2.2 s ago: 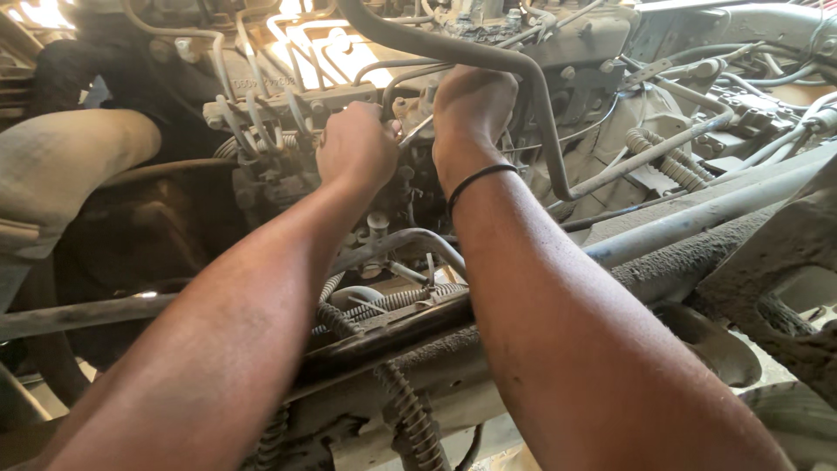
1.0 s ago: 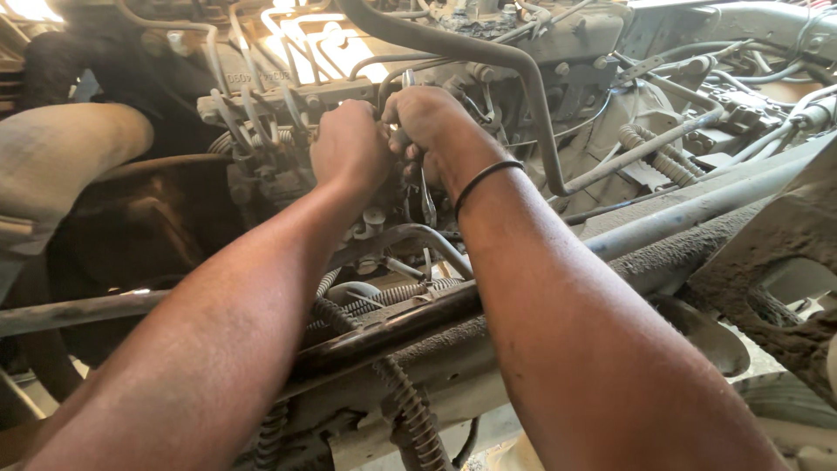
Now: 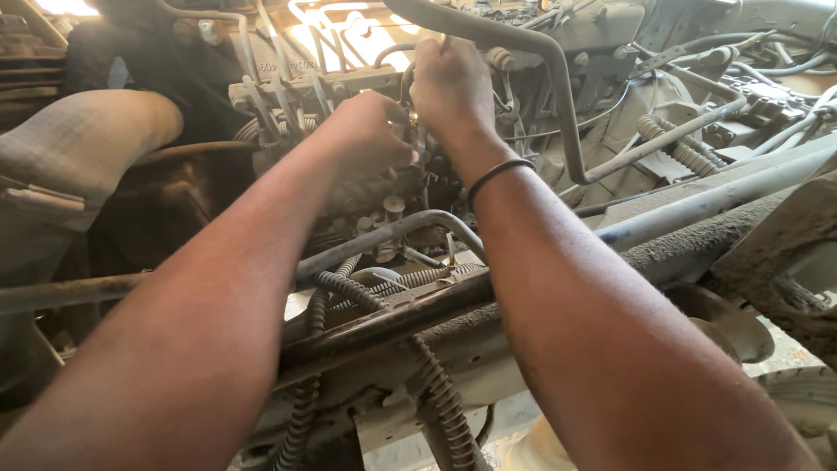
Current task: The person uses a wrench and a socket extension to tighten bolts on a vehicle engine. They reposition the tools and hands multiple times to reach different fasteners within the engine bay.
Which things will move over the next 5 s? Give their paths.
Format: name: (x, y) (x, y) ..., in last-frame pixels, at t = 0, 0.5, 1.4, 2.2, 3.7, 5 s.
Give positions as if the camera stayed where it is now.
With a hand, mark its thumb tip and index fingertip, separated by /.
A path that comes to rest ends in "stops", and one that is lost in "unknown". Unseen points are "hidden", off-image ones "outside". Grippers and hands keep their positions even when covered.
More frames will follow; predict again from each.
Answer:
silver open-end wrench: (442, 43) (393, 32) (424, 33) (433, 37) hidden (376, 113)
left hand: (409, 156)/(406, 141) (384, 131)/(386, 115) (410, 131)/(402, 120) (399, 132)/(397, 91) (391, 144)/(393, 151) (374, 144)/(393, 157)
right hand: (428, 34)/(416, 70) (386, 56)/(386, 34) (393, 40)/(401, 39) (405, 48)/(402, 38) (373, 100)/(374, 99) (397, 99)/(387, 107)

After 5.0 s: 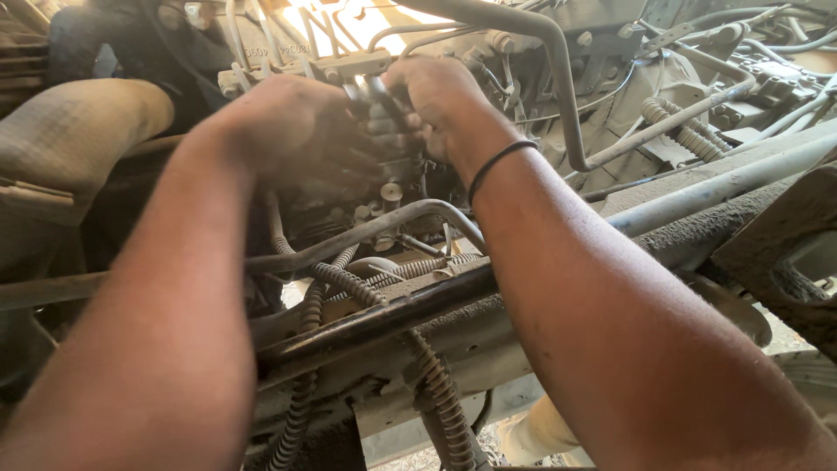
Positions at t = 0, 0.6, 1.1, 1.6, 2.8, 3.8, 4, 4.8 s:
silver open-end wrench: (370, 99) (362, 127) (363, 110) (379, 92) (376, 92) hidden hidden (380, 89)
left hand: (369, 131)/(389, 144) (353, 151)/(346, 157) (354, 144)/(342, 134) (358, 124)/(352, 128) (345, 103)/(341, 95) (353, 125)/(351, 114) (350, 121)/(352, 110) (344, 96)/(340, 92)
right hand: (392, 84)/(382, 93) (429, 86)/(416, 100) (453, 54)/(441, 57) (433, 47)/(428, 57) (433, 48)/(423, 56) (437, 45)/(425, 54) (432, 48)/(420, 58) (418, 51)/(407, 63)

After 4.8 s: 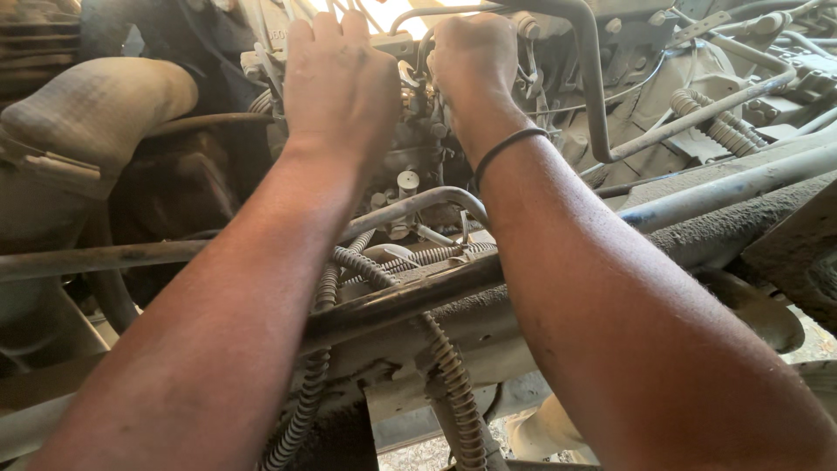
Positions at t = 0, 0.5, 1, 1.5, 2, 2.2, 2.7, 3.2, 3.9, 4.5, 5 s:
silver open-end wrench: (405, 73) (408, 74) (409, 99) (410, 118) (435, 101) (439, 117) (406, 137) (395, 114) (428, 106) (432, 153) hidden
left hand: (369, 80)/(366, 75) (372, 72)/(367, 70) (390, 89)/(391, 82) (396, 144)/(400, 123) (386, 120)/(374, 107) (392, 127)/(376, 98) (398, 95)/(401, 90) (398, 91)/(402, 102) (403, 81)/(397, 118) (420, 106)/(430, 131) (395, 76)/(394, 122)
right hand: (447, 34)/(434, 47) (448, 30)/(435, 41) (456, 35)/(440, 43) (410, 86)/(410, 94) (451, 115)/(467, 106) (455, 126)/(463, 124) (409, 119)/(394, 126) (372, 126)/(363, 132) (439, 93)/(424, 111) (422, 109)/(410, 130) (386, 119)/(371, 138)

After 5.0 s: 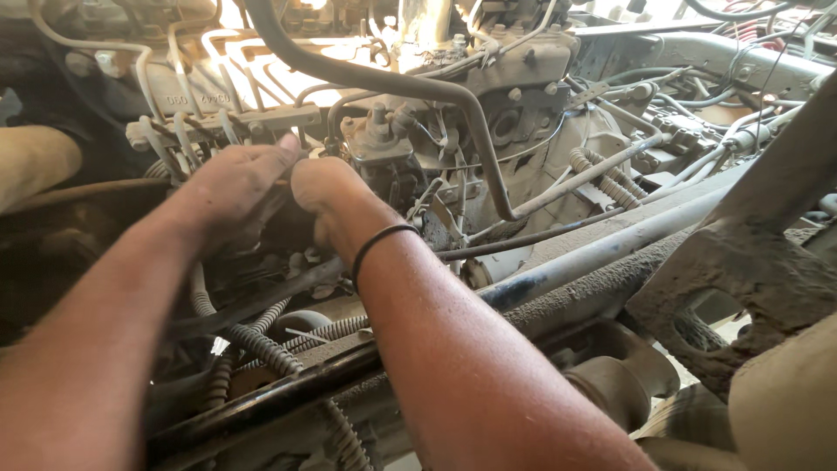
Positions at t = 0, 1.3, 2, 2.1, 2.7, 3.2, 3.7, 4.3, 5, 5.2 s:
silver open-end wrench: hidden (313, 152) (338, 203) (350, 199) (334, 184) (303, 173) (294, 164) (337, 194) (311, 200) (304, 199)
left hand: (292, 141)/(293, 185) (296, 188)/(288, 182) (335, 216)/(328, 176) (338, 222)/(335, 180) (337, 221)/(341, 186) (310, 225)/(299, 198) (270, 200)/(273, 188) (327, 212)/(333, 210) (321, 218)/(321, 219) (320, 225)/(317, 220)
right hand: (293, 177)/(281, 194) (311, 166)/(299, 168) (339, 182)/(334, 187) (348, 182)/(345, 188) (346, 180)/(361, 182) (312, 166)/(308, 169) (355, 146)/(340, 153) (320, 167)/(327, 172) (319, 172)/(313, 186) (316, 168)/(310, 182)

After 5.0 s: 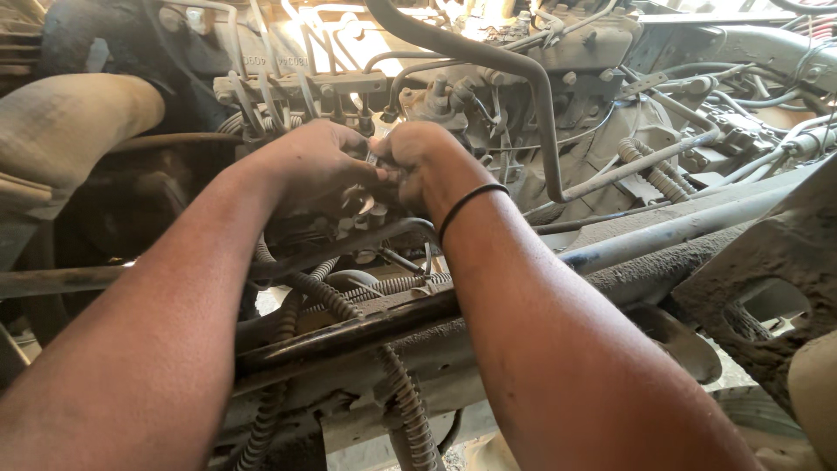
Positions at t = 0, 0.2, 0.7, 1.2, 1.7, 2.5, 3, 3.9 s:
silver open-end wrench: (369, 165) (364, 163) (365, 138) (379, 164) (398, 164) (360, 137) (402, 128) (376, 166)
left hand: (386, 180)/(382, 182) (385, 186)/(378, 182) (378, 160)/(378, 158) (373, 167)/(375, 150) (373, 165)/(380, 154) (378, 152)/(372, 131) (378, 150)/(373, 135) (373, 169)/(374, 161)
right hand: (374, 140)/(367, 153) (373, 136)/(365, 149) (364, 127)/(353, 135) (377, 152)/(374, 159) (387, 151)/(389, 163) (368, 116)/(356, 127) (412, 150)/(423, 149) (381, 135)/(379, 149)

